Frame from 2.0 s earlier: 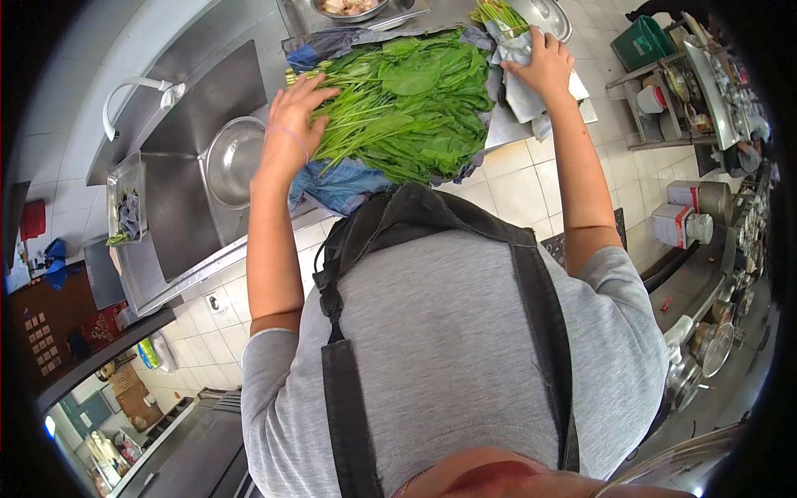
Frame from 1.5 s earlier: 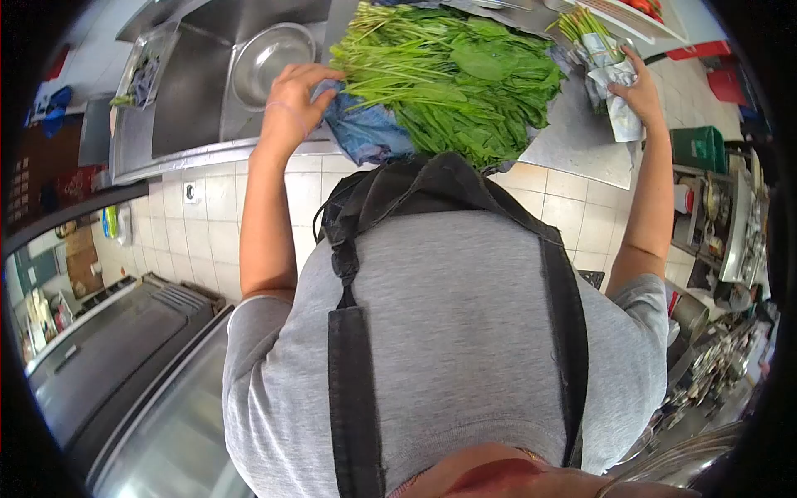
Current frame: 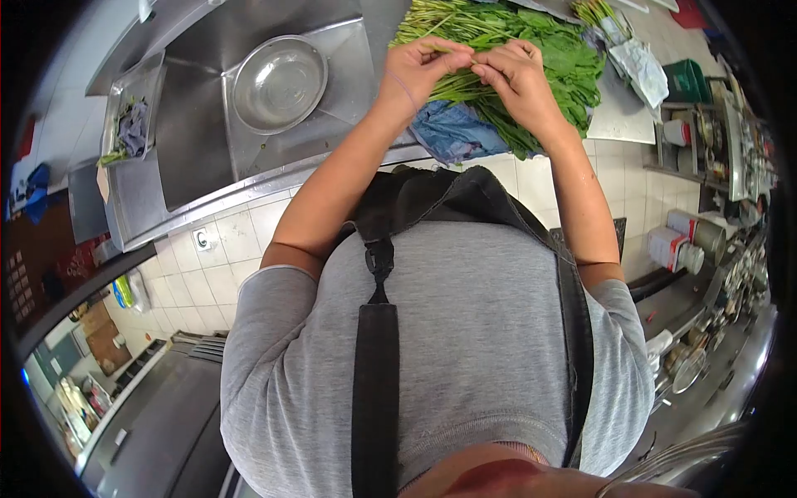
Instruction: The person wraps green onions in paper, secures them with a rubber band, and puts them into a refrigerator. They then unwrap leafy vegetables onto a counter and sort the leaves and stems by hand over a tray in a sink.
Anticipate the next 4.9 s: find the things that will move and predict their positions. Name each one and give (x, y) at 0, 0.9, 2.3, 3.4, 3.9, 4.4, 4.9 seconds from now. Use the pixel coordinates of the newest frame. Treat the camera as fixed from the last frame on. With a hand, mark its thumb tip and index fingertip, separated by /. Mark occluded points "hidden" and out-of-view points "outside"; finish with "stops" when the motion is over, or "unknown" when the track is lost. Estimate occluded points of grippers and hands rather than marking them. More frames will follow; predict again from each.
small bunch of long-stemmed green leaves: (471, 55) (359, 34) outside (361, 20) (396, 1) (487, 11) (449, 17)
left hand: (466, 59)/(468, 46) (286, 4)/outside (549, 7)/(550, 6) outside outside (511, 15)/(509, 17) outside
right hand: (478, 71)/(474, 62) (497, 61)/(497, 51) outside outside (474, 29)/(481, 26) (521, 30)/(524, 35) (547, 47)/(553, 46)

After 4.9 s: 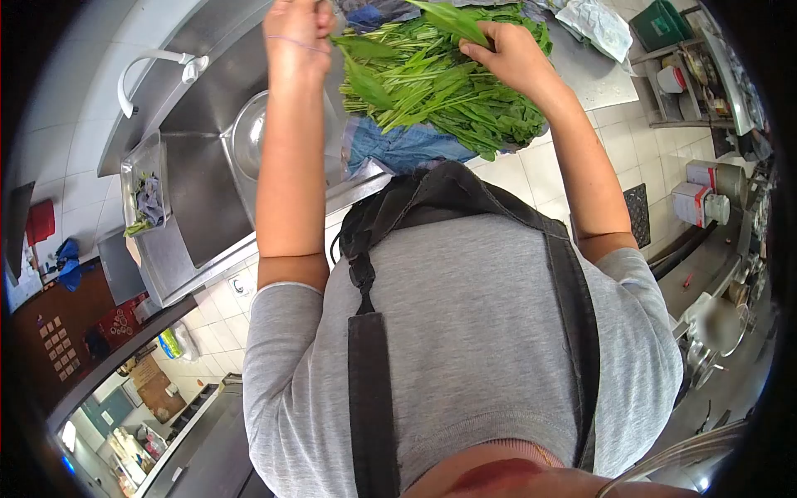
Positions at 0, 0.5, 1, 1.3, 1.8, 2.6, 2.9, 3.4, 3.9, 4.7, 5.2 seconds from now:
small bunch of long-stemmed green leaves: (352, 60) (312, 115) (332, 97) (320, 121) (314, 127) (340, 88) (341, 90) (324, 71) (366, 69) (303, 222) (183, 246)
left hand: outside (320, 33)/(328, 31) (360, 46)/(361, 51) (328, 66)/(338, 67) (330, 71)/(337, 71) (379, 46)/(374, 41) (372, 44)/(368, 41) (350, 6)/(350, 7) (404, 23)/(399, 20) (313, 160)/(319, 163) (182, 242)/(193, 244)
right hand: (464, 44)/(473, 40) (399, 3)/outside (373, 33)/(377, 25) (410, 55)/(405, 40) outside (396, 7)/(375, 3) (383, 21)/(375, 18) (447, 11)/(431, 5) (397, 50)/(391, 49) (325, 130)/(319, 127) (178, 188)/(180, 195)

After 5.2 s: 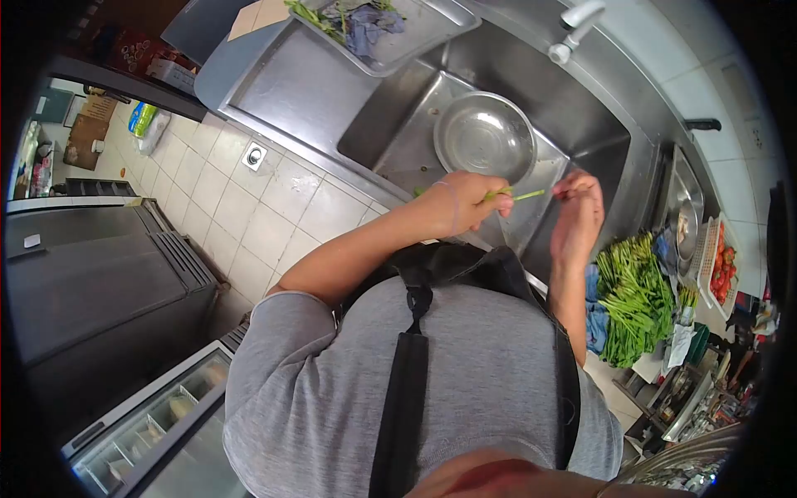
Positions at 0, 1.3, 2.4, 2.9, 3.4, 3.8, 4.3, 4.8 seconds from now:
rectangular metal tray with scraps: (384, 20) (480, 116) (485, 146) (492, 167) (493, 189) (495, 182) stops
small bunch of long-stemmed green leaves: (488, 195) (292, 106) (289, 114) (300, 121) (306, 136) (318, 112) stops
left hand: (510, 204)/(500, 214) (298, 91)/(298, 80) (293, 100)/(308, 87) (301, 105)/(312, 93) (325, 102)/(329, 87) (330, 70)/(334, 54) (298, 101)/(296, 101) (327, 91)/(320, 89)
right hand: (577, 184)/(570, 189) (543, 186)/(539, 184) (514, 186)/(509, 189) (525, 210)/(523, 208) (543, 223)/(548, 224) (547, 213)/(554, 206) (556, 228)/(561, 217) (558, 236)/(562, 226)

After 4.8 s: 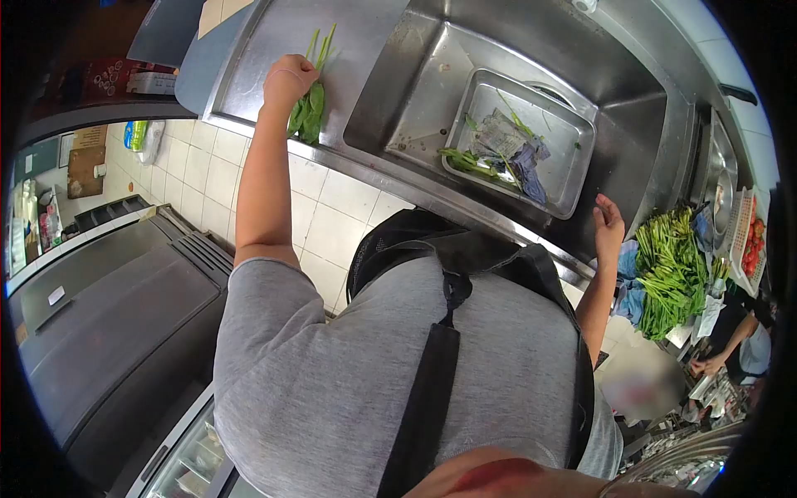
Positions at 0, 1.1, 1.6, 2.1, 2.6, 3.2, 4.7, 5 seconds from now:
small bunch of long-stemmed green leaves: (311, 97) (308, 86) (346, 92) stops
left hand: (317, 74)/(309, 73) (310, 68)/(297, 49) (613, 157)/(622, 142) (675, 266)/(677, 263) (696, 280)/(696, 278) (708, 295)/(708, 289) (720, 297)/(719, 293) (717, 299)/(718, 293)
right hand: (597, 209)/(600, 196) (596, 217)/(599, 201) (686, 293)/(691, 284) (694, 328)/(698, 323) (694, 300)/(704, 293) (715, 331)/(725, 325) (702, 319)/(707, 306) (699, 315)/(704, 300)

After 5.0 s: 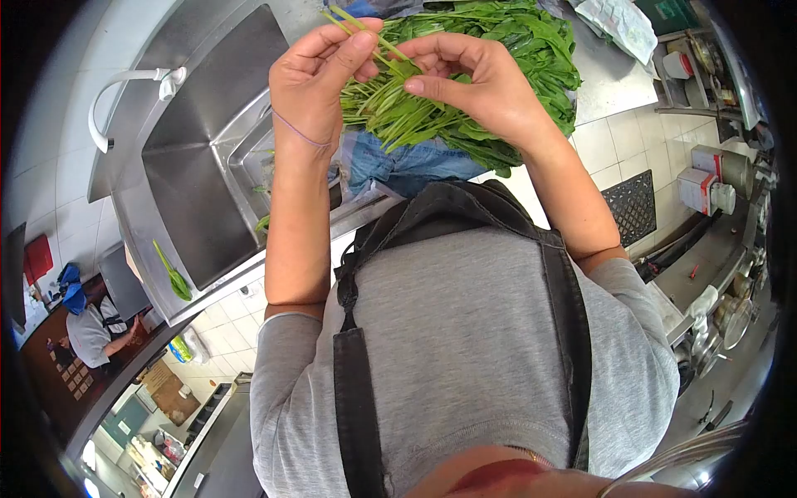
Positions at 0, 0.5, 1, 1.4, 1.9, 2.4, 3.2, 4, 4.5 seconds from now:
long green stem with a small leaf: (384, 52) (470, 73) (285, 50) (223, 155) (320, 92) (388, 33) (303, 55) (239, 170) (271, 119)
small leafy green sprig: hidden hidden hidden hidden (400, 42) (462, 17) (365, 66) hidden hidden
left hand: (366, 38)/(369, 27) (267, 122)/(257, 107) (190, 49)/(220, 25) (175, 125)/(197, 98) (357, 84)/(354, 76) (437, 34)/(434, 15) (349, 56)/(347, 47) (256, 169)/(247, 155) (300, 118)/(295, 99)
right hand: (408, 86)/(396, 60) (453, 43)/(437, 38) (424, 62)/(414, 53) (402, 99)/(393, 88) (408, 43)/(407, 43) outside outside (422, 97)/(408, 91) (422, 39)/(419, 32)

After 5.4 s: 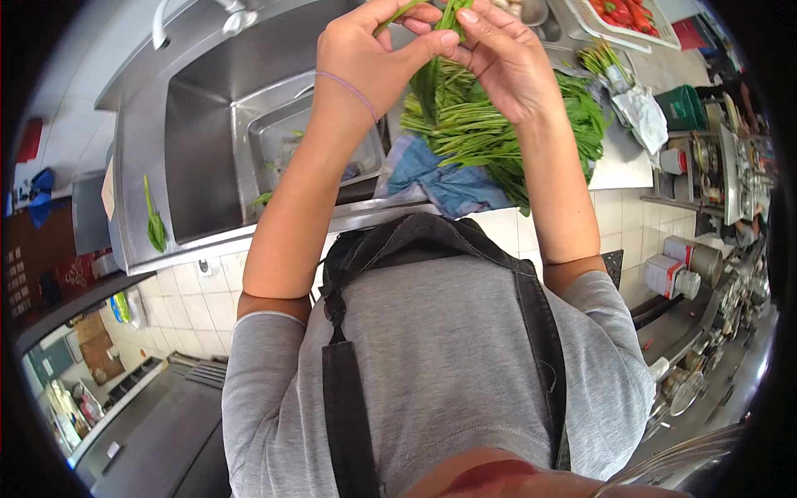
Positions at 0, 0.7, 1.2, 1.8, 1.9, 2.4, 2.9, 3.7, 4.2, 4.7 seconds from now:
long green stem with a small leaf: (389, 20) (175, 117) (148, 152) (176, 123) (169, 126) (164, 131) (180, 128) (200, 156) (192, 176) (213, 152)
stem with a dark wilted leaf: (427, 77) (300, 104) (268, 119) (287, 129) (285, 164) stops
forked sprig with narrow green leaves: (452, 17) (220, 99) (205, 126) (201, 142) (209, 139) (219, 124) (202, 135) (272, 110) hidden hidden
left hand: (449, 37)/(437, 19) (191, 114)/(201, 108) (154, 143)/(165, 128) (189, 121)/(186, 106) (184, 120)/(185, 103) (176, 114)/(185, 100) (192, 116)/(203, 109) (201, 132)/(212, 134) (185, 148)/(190, 141) (230, 129)/(233, 120)
right hand: (466, 12)/(448, 1) (222, 82)/(214, 87) (208, 107)/(199, 112) (197, 130)/(194, 133) (203, 131)/(202, 132) (216, 133)/(220, 130) (231, 121)/(225, 96) (270, 121)/(263, 113) (403, 131)/(396, 122) (493, 134)/(495, 120)

